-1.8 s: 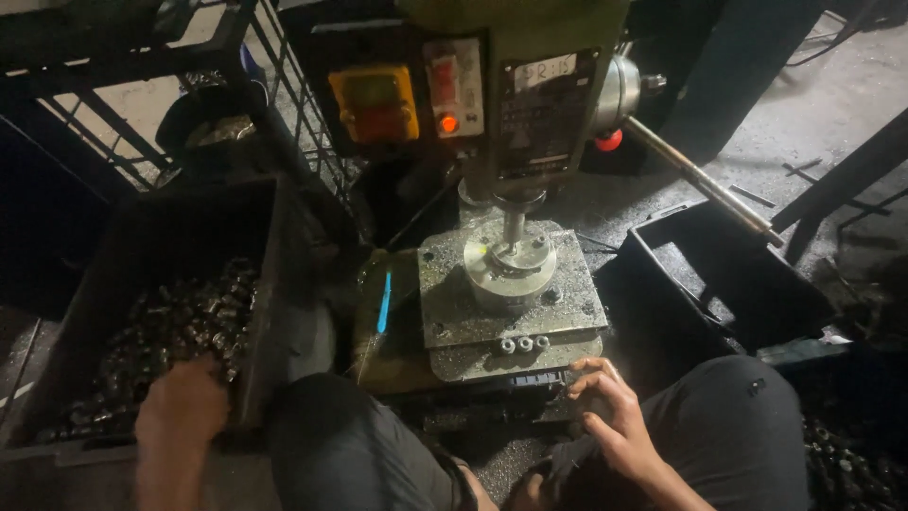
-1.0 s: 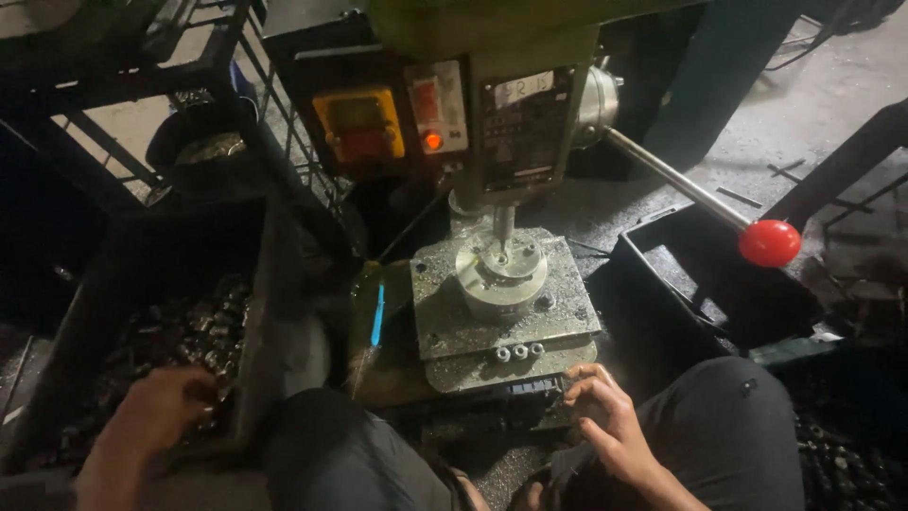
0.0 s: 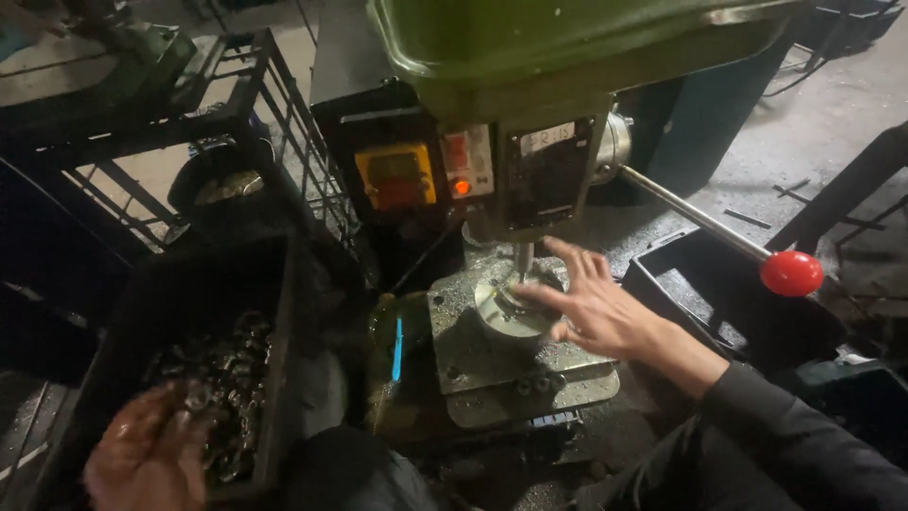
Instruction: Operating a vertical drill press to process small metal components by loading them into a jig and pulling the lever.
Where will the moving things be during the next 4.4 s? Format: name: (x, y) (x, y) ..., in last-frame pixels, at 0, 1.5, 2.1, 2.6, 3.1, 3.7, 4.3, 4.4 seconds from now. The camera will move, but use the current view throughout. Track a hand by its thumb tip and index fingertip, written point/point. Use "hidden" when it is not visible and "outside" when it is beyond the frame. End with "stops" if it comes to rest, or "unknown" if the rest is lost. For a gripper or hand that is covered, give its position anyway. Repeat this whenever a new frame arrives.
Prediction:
small metal component: hidden (522, 293) (650, 374) hidden hidden hidden hidden hidden
small metal component: (196, 397) hidden (475, 350) (446, 390) (468, 373) (509, 293) (512, 285) (509, 285)
curved metal jig latch: (521, 298) (552, 306) stops
left hand: (178, 427)/(168, 407) (526, 299)/(518, 288) (506, 345)/(506, 328) (442, 401)/(455, 367) (476, 378)/(471, 360) (512, 295)/(505, 254) (525, 288)/(519, 268) (517, 291)/(513, 256)
right hand: (545, 336)/(511, 287) (548, 375)/(560, 340) (665, 360)/(656, 355) (638, 395)/(617, 345) (553, 309)/(567, 257) (595, 378)/(584, 363) (608, 395)/(598, 384) (609, 398)/(598, 386)

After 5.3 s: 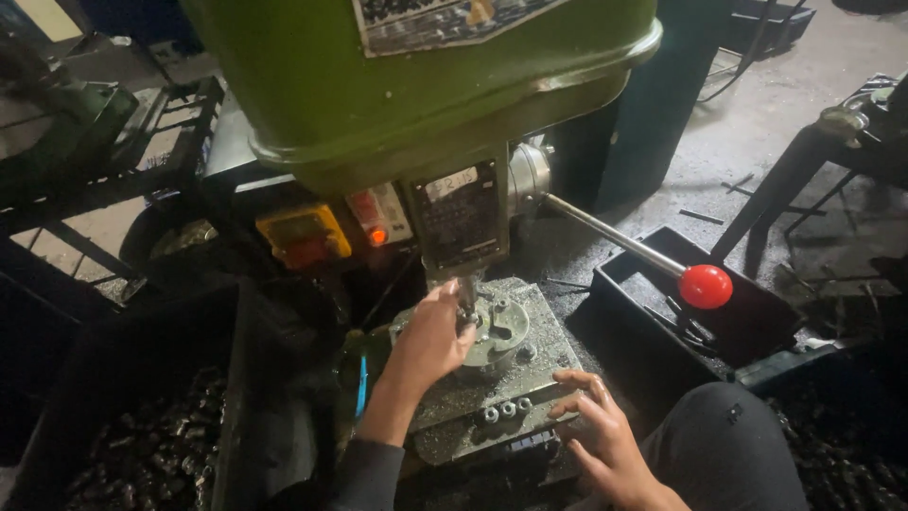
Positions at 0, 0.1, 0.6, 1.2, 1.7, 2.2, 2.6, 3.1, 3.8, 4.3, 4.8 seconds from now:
small metal component: (467, 315) (463, 316) (410, 365) (434, 370) (433, 368) (422, 365) (422, 366) (422, 365) (441, 328) (417, 340) (414, 336)
left hand: (474, 330)/(456, 281) (453, 333)/(460, 311) (412, 375)/(376, 336) (433, 380)/(398, 330) (432, 378)/(392, 327) (421, 374)/(379, 330) (422, 374)/(379, 328) (421, 374)/(380, 328) (439, 345)/(431, 323) (417, 352)/(381, 313) (416, 349)/(382, 314)
right hand: (562, 434)/(548, 422) (561, 435)/(549, 422) (472, 348)/(479, 323) (462, 352)/(489, 351) (478, 357)/(467, 332) (481, 357)/(471, 330) (481, 358)/(470, 321) (467, 351)/(478, 339) (536, 352)/(549, 347) (464, 353)/(478, 337) (480, 372)/(470, 348)

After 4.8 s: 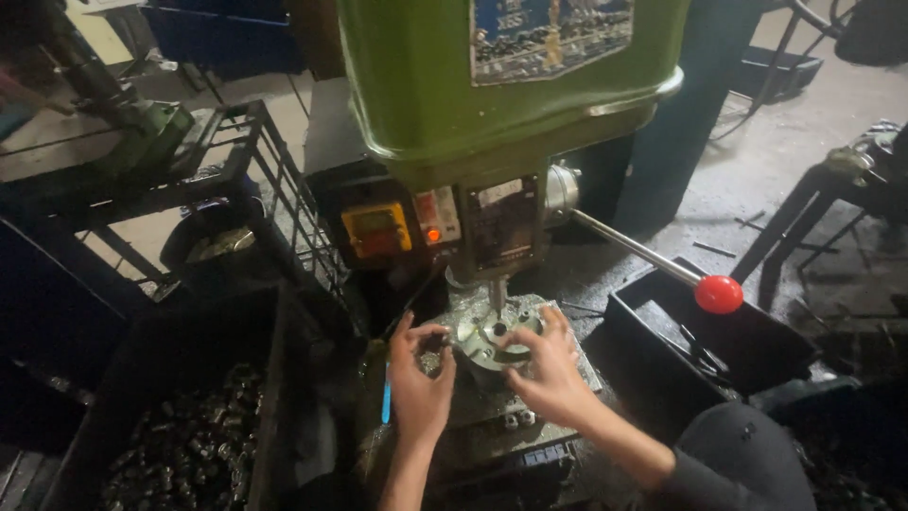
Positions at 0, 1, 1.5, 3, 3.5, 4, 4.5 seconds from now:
blue toothbrush: (386, 399) (386, 399) (386, 399) (388, 370) (381, 365) (363, 351) (383, 374)
small metal component: (447, 338) (496, 323) stops
left hand: (449, 349)/(420, 314) (493, 339)/(494, 289) (504, 336)/(491, 290) (403, 417)/(382, 384) (400, 418)/(375, 375) (379, 404)/(359, 359) (386, 415)/(375, 384)
right hand: (506, 375)/(497, 353) (586, 415)/(578, 408) (582, 414)/(574, 411) (596, 450)/(588, 444) (597, 455)/(583, 445) (593, 457)/(583, 447) (603, 435)/(597, 426)

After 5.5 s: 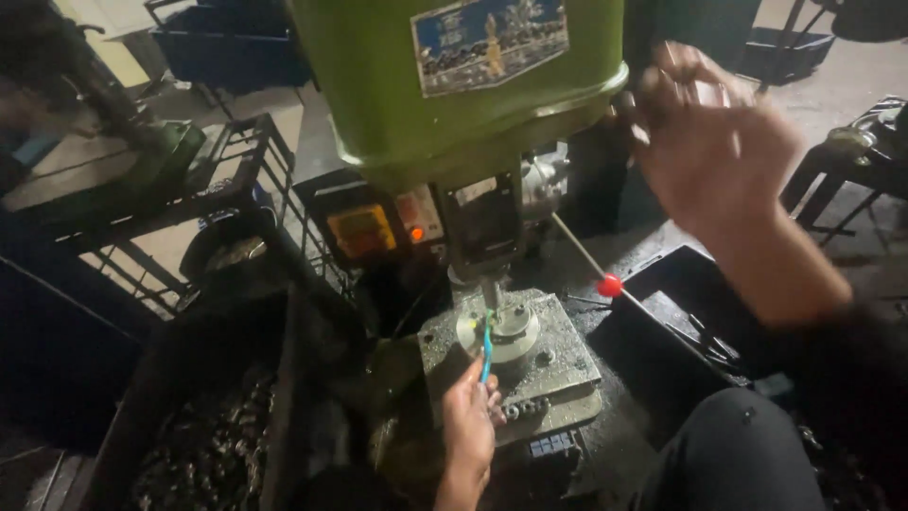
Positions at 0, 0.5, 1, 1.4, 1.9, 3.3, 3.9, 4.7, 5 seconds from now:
blue toothbrush: (487, 351) (465, 351) (389, 373) (391, 371) (395, 373) (392, 387) stops
drill press feed lever with red knob: (583, 251) (621, 223) (599, 248) (568, 249) stops
small metal component: hidden hidden hidden hidden hidden hidden (173, 481) (328, 455) (388, 444)
left hand: (485, 380)/(484, 347) (463, 389)/(464, 350) (390, 408)/(380, 378) (393, 418)/(384, 377) (409, 391)/(372, 379) unknown
right hand: (737, 114)/(680, 73) (684, 318)/(683, 296) (664, 345)/(656, 310) (591, 436)/(608, 363) (577, 463)/(578, 402) (578, 462)/(558, 439) (577, 458)/(560, 441) (580, 443)/(570, 424) (563, 398)/(550, 369)

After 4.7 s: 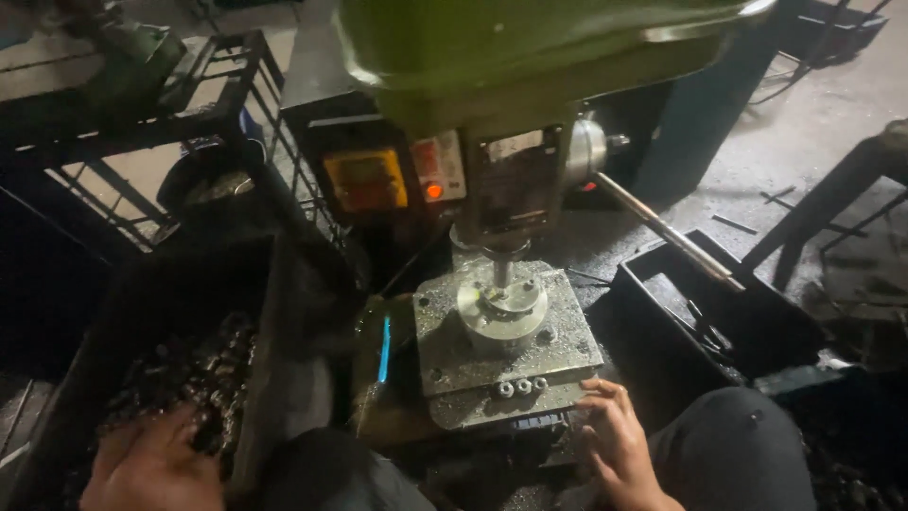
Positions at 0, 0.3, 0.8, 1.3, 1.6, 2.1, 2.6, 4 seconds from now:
small metal component: (313, 417) (379, 413) (424, 403) (416, 415) (416, 412) (437, 416) hidden (419, 402)
left hand: (189, 439)/(203, 406) (339, 416)/(360, 391) (434, 405)/(440, 395) (436, 404)/(443, 399) (436, 403)/(441, 398) (442, 415)/(448, 397) (428, 429)/(411, 373) (416, 394)/(422, 375)
right hand: (584, 431)/(574, 410) (573, 385)/(562, 353) (527, 338)/(506, 302) (528, 337)/(495, 297) (548, 302)/(553, 259) (484, 416)/(482, 340) (453, 411)/(450, 348) (589, 361)/(567, 373)

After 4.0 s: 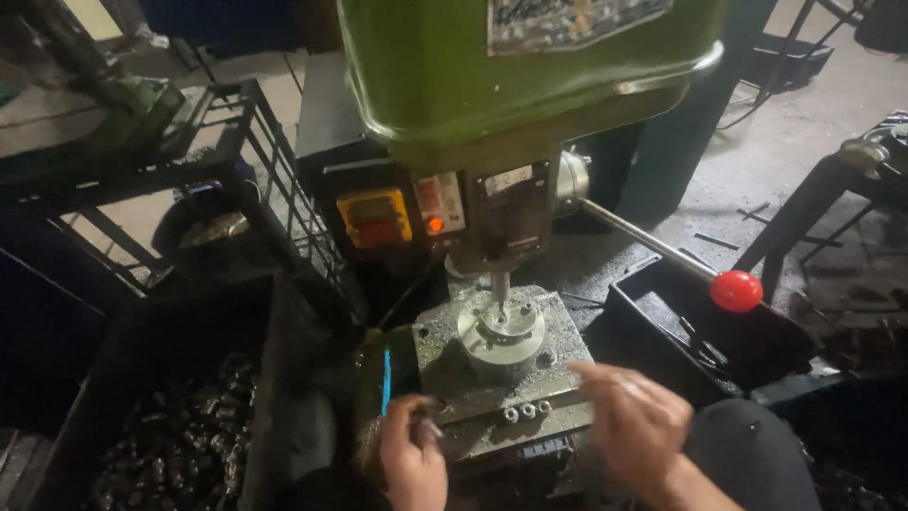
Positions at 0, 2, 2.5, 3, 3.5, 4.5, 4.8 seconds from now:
small metal component: (426, 429) hidden (471, 437) (493, 299) (499, 313) stops
left hand: (422, 421)/(428, 401) (689, 463)/(683, 419) (471, 455)/(468, 392) (497, 325)/(480, 277) (507, 325)/(498, 291) (492, 329)/(496, 309) (488, 332)/(498, 309)

